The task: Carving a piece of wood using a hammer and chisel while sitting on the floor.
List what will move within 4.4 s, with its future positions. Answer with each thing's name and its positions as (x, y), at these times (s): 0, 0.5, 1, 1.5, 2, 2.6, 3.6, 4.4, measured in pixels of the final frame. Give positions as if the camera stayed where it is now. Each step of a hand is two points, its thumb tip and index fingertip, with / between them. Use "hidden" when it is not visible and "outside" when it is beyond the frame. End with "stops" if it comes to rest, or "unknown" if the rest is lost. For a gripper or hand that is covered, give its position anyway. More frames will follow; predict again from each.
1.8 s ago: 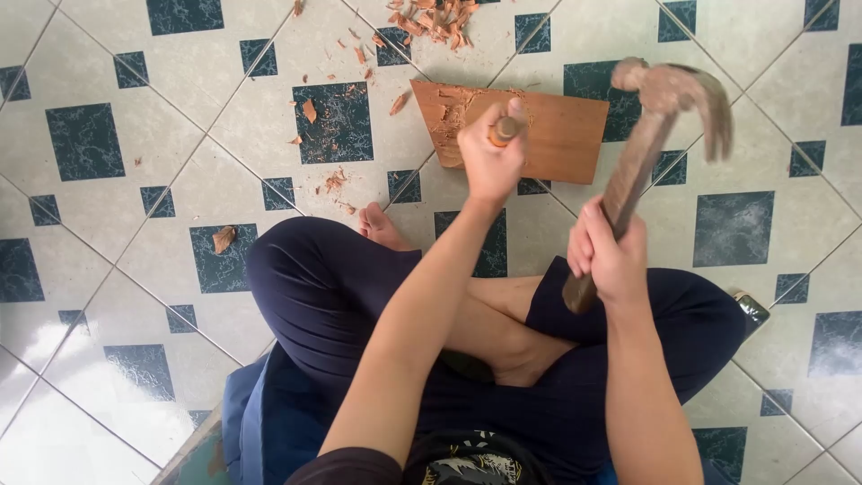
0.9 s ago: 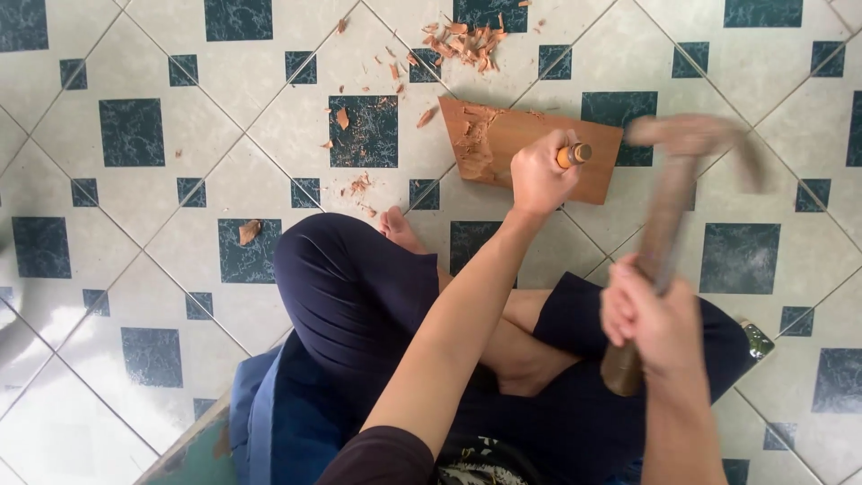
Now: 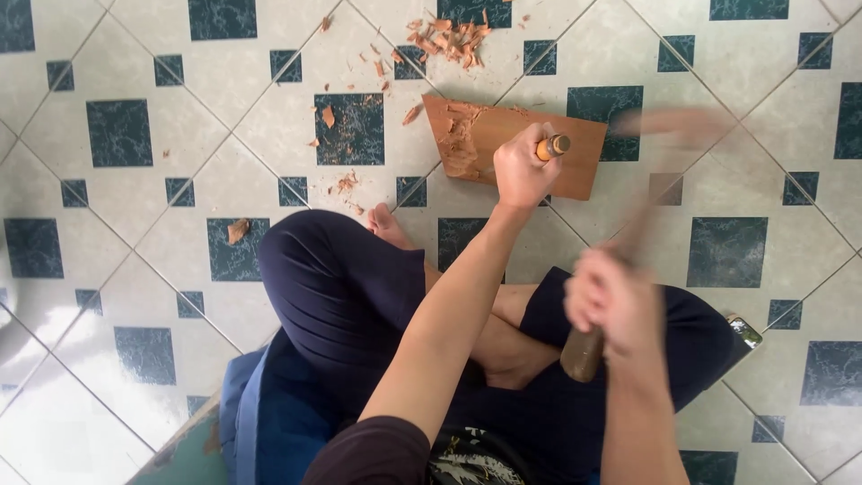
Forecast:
claw hammer with wooden handle: (640, 222) (759, 220) (611, 227) (639, 221) (605, 159) (547, 174) (558, 189) (550, 195)
chisel with orange handle: (539, 152) (537, 156) (539, 155) (537, 155) (501, 188) (373, 105) (461, 137) (455, 109)
partly carved wooden board: (512, 145) (512, 145) (512, 145) (512, 145) (512, 145) (473, 171) (512, 171) (491, 175)
left hand: (555, 144)/(545, 153) (550, 148)/(548, 155) (557, 151)/(548, 155) (556, 150)/(543, 157) (525, 196)/(509, 198) (388, 72)/(396, 89) (476, 144)/(471, 137) (468, 69)/(462, 105)
right hand: (582, 254)/(601, 291) (663, 266)/(662, 283) (564, 255)/(577, 310) (588, 256)/(596, 304) (569, 175)/(570, 213) (529, 189)/(534, 199) (534, 204)/(533, 207) (527, 210)/(533, 236)

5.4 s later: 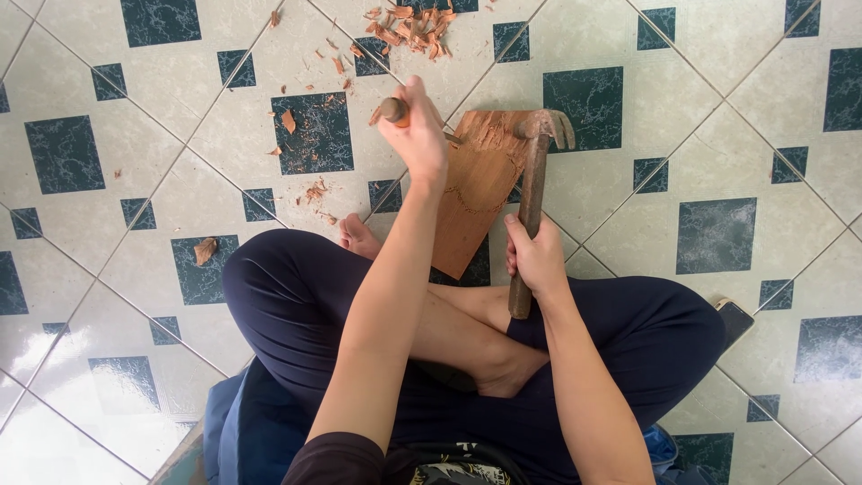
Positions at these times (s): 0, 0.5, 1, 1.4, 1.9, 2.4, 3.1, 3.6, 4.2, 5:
claw hammer with wooden handle: (531, 202) (626, 222) (628, 217) (629, 213) (703, 204) (592, 228) (635, 222) (560, 239) (635, 252) (541, 233)
chisel with orange handle: (415, 123) (510, 133) (520, 134) (507, 126) (513, 127) (516, 138) (514, 144) (508, 145) (507, 144) (383, 105)
left hand: (414, 82)/(420, 119) (525, 100)/(521, 134) (537, 111)/(530, 134) (514, 95)/(513, 130) (532, 104)/(525, 128) (546, 126)/(541, 130) (543, 132)/(532, 143) (538, 142)/(523, 149) (531, 145)/(518, 150) (398, 67)/(391, 93)
right hand: (508, 216)/(516, 234) (582, 257)/(584, 294) (569, 251)/(575, 307) (563, 248)/(577, 294) (615, 245)/(615, 305) (553, 258)/(568, 307) (580, 249)/(580, 283) (525, 256)/(530, 306) (555, 262)/(547, 315) (504, 245)/(514, 289)

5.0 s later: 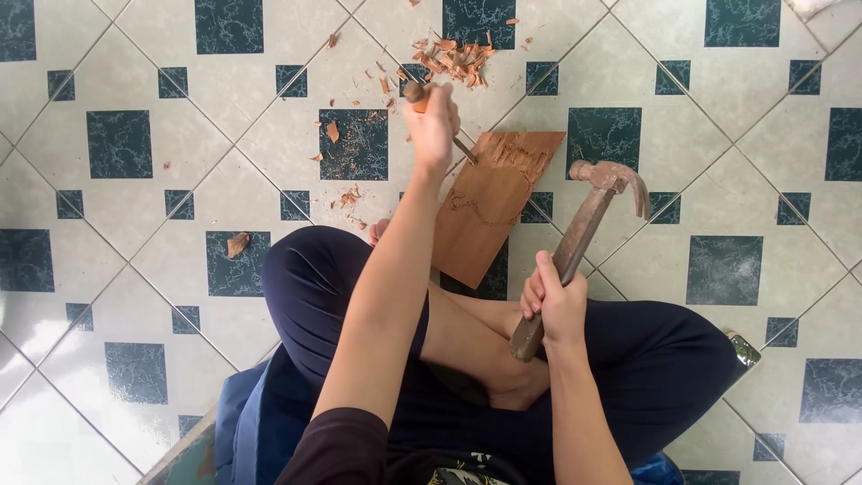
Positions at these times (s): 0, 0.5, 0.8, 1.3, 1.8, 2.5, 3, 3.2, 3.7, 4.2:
claw hammer with wooden handle: (575, 242) (561, 220) (541, 192) (575, 155) (554, 180) (604, 240) (646, 196) (640, 203) (648, 200) (600, 181)
chisel with orange handle: (434, 119) (431, 151) (443, 161) (448, 183) (468, 182) (455, 155) (411, 104) (426, 122) (448, 171) (423, 112)
partly carved wooden board: (490, 199) (490, 199) (491, 196) (523, 178) (530, 178) (533, 185) (545, 169) (544, 171) (544, 171) (513, 170)
left hand: (451, 86)/(443, 108) (469, 153)/(454, 152) (475, 160)/(456, 156) (471, 183)/(464, 180) (486, 187)/(482, 182) (468, 157)/(467, 157) (443, 82)/(426, 118) (445, 83)/(437, 122) (469, 171)/(462, 164) (440, 79)/(431, 120)
right hand: (539, 252)/(546, 294) (535, 220)/(537, 220) (518, 199)/(515, 209) (550, 167)/(573, 165) (532, 193)/(537, 197) (573, 238)/(573, 249) (613, 200)/(616, 200) (610, 206)/(611, 215) (617, 210)/(614, 215) (576, 192)/(572, 186)

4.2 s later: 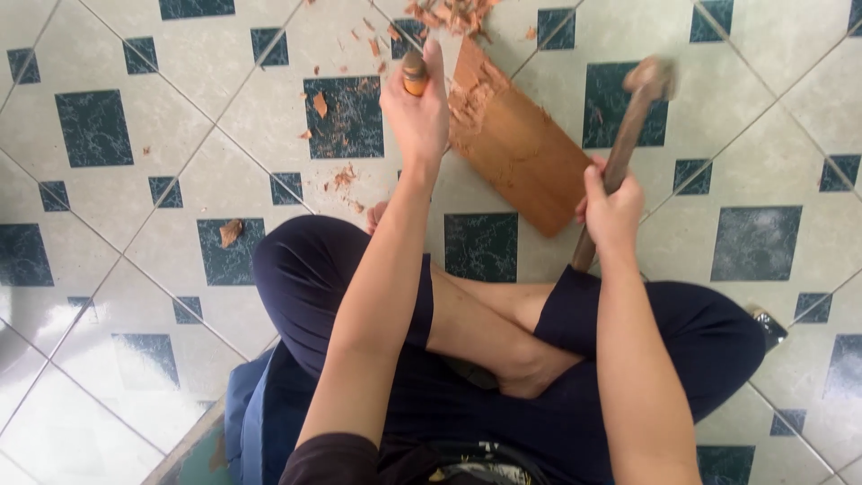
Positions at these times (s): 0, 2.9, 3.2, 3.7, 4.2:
claw hammer with wooden handle: (620, 155) (835, 247) (813, 184) (676, 173) (687, 185)
chisel with orange handle: (415, 89) (449, 114) (455, 104) (440, 119) (428, 135)
partly carved wooden board: (521, 145) (665, 123) (612, 122) (545, 145) (539, 154)
left hand: (432, 49)/(426, 97) (520, 106)/(472, 115) (505, 100)/(462, 112) (475, 119)/(453, 115) (466, 123)/(447, 126)
right hand: (592, 169)/(588, 161) outside/(842, 211) (743, 185)/(757, 143) (637, 181)/(639, 156) (651, 187)/(644, 177)

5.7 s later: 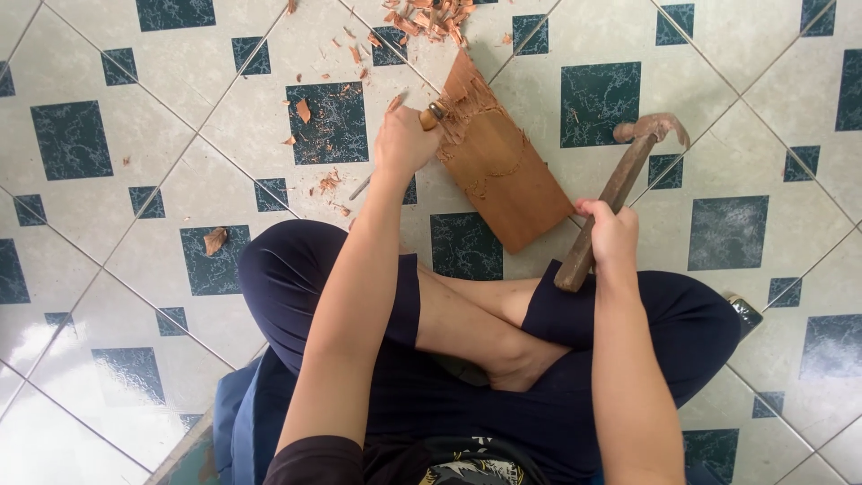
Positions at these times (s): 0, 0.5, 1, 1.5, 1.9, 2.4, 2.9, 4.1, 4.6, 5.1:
claw hammer with wooden handle: (616, 191) (579, 181) (553, 188) (552, 188) (555, 192) (552, 195) (552, 193) (629, 201) (554, 219) (755, 265)
chisel with orange handle: (407, 143) (413, 104) (413, 114) (432, 122) (503, 151) (502, 149) (500, 149) (492, 133) (491, 137) (495, 141)
partly carved wooden board: (496, 159) (477, 166) stops
left hand: (439, 132)/(428, 135) (446, 67)/(422, 111) (439, 77)/(418, 118) (455, 83)/(443, 126) (540, 142)/(523, 152) (540, 126)/(525, 148) (536, 124)/(520, 147) (522, 123)/(507, 137) (515, 119)/(511, 136) (516, 132)/(516, 142)
right hand: (583, 201)/(578, 196) (554, 205)/(543, 196) (536, 212)/(521, 202) (532, 212)/(537, 210) (533, 205)/(534, 212) (530, 207)/(531, 215) (530, 207)/(531, 214) (567, 231)/(565, 252) (528, 260)/(532, 272) (636, 274)/(642, 295)

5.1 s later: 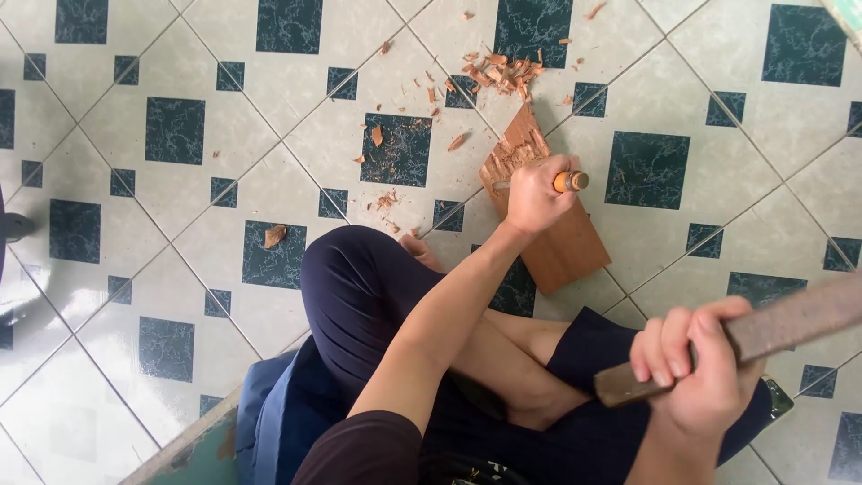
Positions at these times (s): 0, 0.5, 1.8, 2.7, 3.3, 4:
claw hammer with wooden handle: (795, 321) (623, 260) (619, 273) (604, 274) (614, 267) (560, 232)
chisel with orange handle: (550, 183) (554, 183) (537, 179) (532, 188) (515, 188) (413, 140)
left hand: (570, 178)/(569, 187) (579, 182)/(577, 185) (568, 190)/(555, 187) (559, 188)/(548, 188) (539, 190)/(533, 189) (419, 104)/(422, 128)
right hand: (678, 316)/(682, 336) (586, 287)/(595, 302) (562, 288)/(566, 338) (570, 294)/(582, 339) (575, 272)/(579, 318) (536, 234)/(528, 258)

